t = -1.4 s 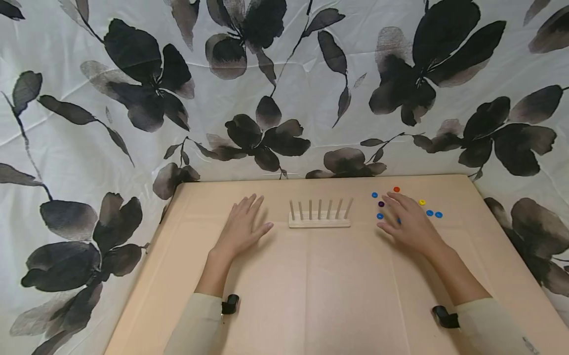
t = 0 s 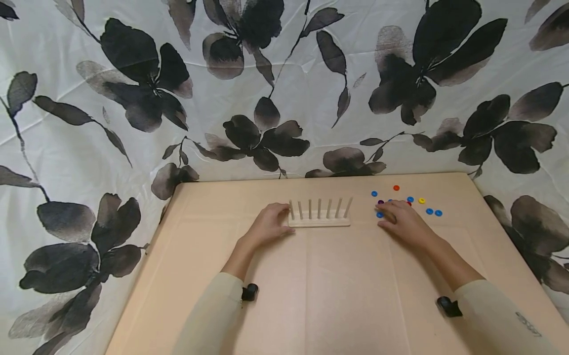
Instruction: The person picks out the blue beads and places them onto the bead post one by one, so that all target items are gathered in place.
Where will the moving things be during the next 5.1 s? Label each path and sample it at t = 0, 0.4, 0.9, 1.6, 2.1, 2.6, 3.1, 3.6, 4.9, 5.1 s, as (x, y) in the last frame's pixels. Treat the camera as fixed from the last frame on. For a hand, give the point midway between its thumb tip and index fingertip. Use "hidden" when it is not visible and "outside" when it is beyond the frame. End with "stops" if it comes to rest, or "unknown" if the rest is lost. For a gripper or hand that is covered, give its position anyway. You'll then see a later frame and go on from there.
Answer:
blue bead: (380, 215) (380, 215) (380, 218) (381, 219) (381, 215) (381, 214) (379, 204) (368, 194) (315, 195) (308, 196)
right hand: (377, 216) (379, 215) (379, 220) (379, 221) (381, 217) (380, 216) (379, 206) (367, 196) (313, 197) (307, 199)

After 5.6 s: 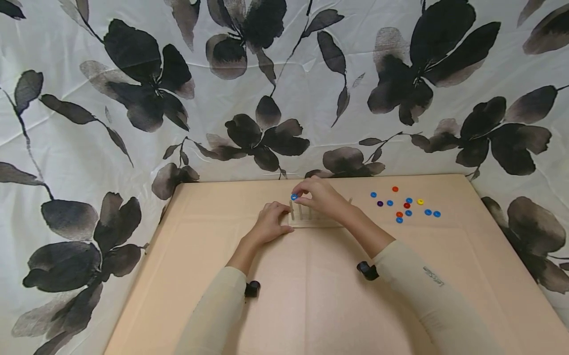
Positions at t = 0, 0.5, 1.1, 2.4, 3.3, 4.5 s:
blue bead: (293, 196) (290, 200) (291, 203) (294, 215) stops
right hand: (292, 199) (288, 203) (289, 206) (317, 195) (378, 197) (397, 220)

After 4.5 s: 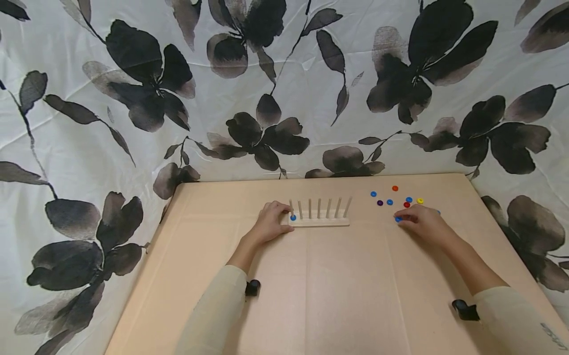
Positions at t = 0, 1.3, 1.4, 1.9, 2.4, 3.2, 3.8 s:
blue bead: (398, 219) (398, 212) (398, 212) (397, 211) (379, 196) (337, 180) (310, 188)
right hand: (397, 221) (396, 215) (396, 216) (395, 215) (377, 198) (335, 184) (307, 191)

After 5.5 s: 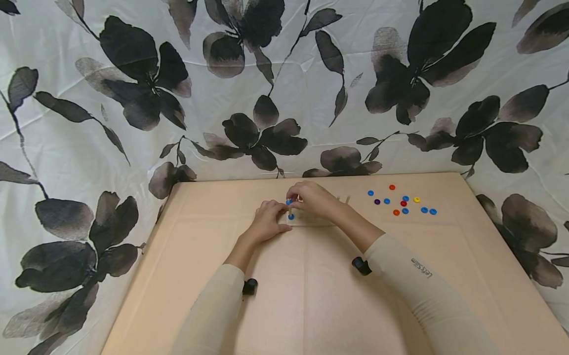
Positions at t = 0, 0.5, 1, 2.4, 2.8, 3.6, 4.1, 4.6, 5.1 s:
blue bead: (289, 202) (288, 204) (290, 217) stops
right hand: (287, 205) (287, 206) (289, 203) (379, 203) (398, 209) (404, 217) stops

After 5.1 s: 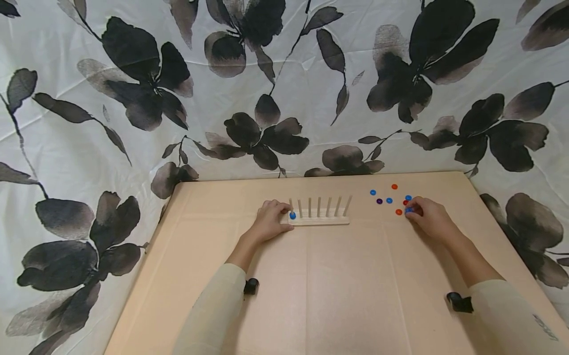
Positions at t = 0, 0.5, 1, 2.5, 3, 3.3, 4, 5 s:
blue bead: (409, 210) (403, 198) (379, 189) (305, 195) (292, 197) (289, 199) (290, 204) (292, 214)
right hand: (407, 213) (401, 201) (378, 192) (303, 197) (290, 199) (287, 201) (290, 204) (318, 198)

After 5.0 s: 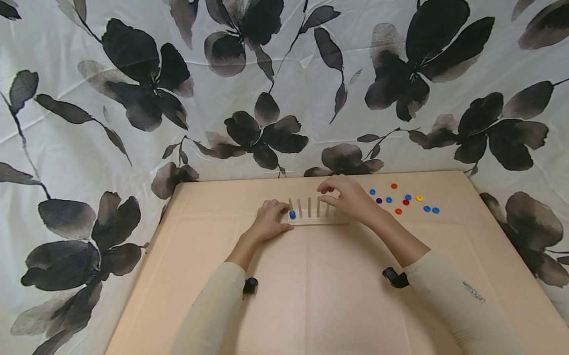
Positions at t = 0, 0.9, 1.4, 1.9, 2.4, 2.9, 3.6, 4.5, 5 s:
blue bead: (436, 210) (436, 210) (436, 210) (436, 210) (436, 208) (435, 209) (435, 205) (401, 186) (372, 182)
right hand: (318, 195) (388, 197) (424, 203) (432, 204) (435, 209) (437, 211) (436, 206) (401, 189) (371, 184)

